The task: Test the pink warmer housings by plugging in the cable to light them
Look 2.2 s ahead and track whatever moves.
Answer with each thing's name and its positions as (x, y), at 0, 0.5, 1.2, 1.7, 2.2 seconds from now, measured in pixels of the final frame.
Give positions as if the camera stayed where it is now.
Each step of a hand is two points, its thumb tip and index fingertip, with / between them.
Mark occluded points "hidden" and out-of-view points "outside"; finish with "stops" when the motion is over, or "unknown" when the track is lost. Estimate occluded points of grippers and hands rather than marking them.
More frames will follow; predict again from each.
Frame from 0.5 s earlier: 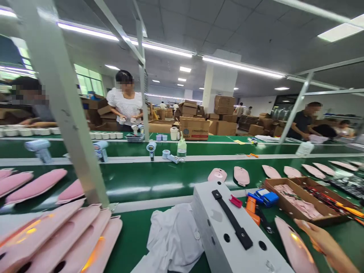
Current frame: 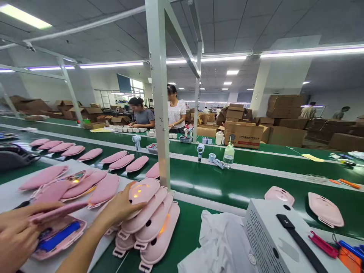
pink warmer housing: (146, 195) (163, 203) (187, 188) (185, 174) (186, 176)
white charging cable: hidden hidden (218, 182) (207, 176) (203, 180)

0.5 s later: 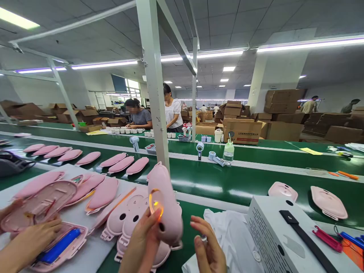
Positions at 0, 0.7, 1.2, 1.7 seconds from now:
pink warmer housing: (164, 205) (188, 189) (186, 174) (186, 176)
white charging cable: hidden (220, 181) (208, 176) (204, 180)
left hand: (163, 206)/(160, 194) (181, 200)/(179, 182) (185, 166)/(183, 167) (186, 167)/(181, 165)

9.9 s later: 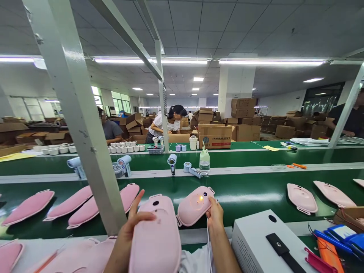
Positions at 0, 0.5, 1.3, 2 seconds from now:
pink warmer housing: (156, 237) (172, 238) (131, 231) (126, 235)
white charging cable: (211, 200) (202, 206) (168, 230) (170, 240)
left hand: (161, 227)/(152, 219) (156, 233)/(162, 217) (126, 215)/(125, 198) (142, 218)/(139, 201)

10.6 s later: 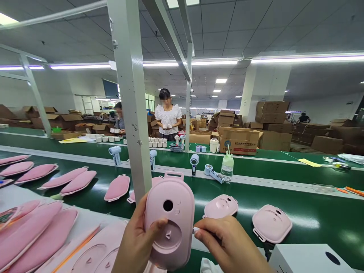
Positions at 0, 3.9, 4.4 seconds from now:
white charging cable: (196, 231) (233, 186) (236, 184)
right hand: (193, 232)/(190, 246) (236, 182)/(223, 190) (239, 183)/(226, 192)

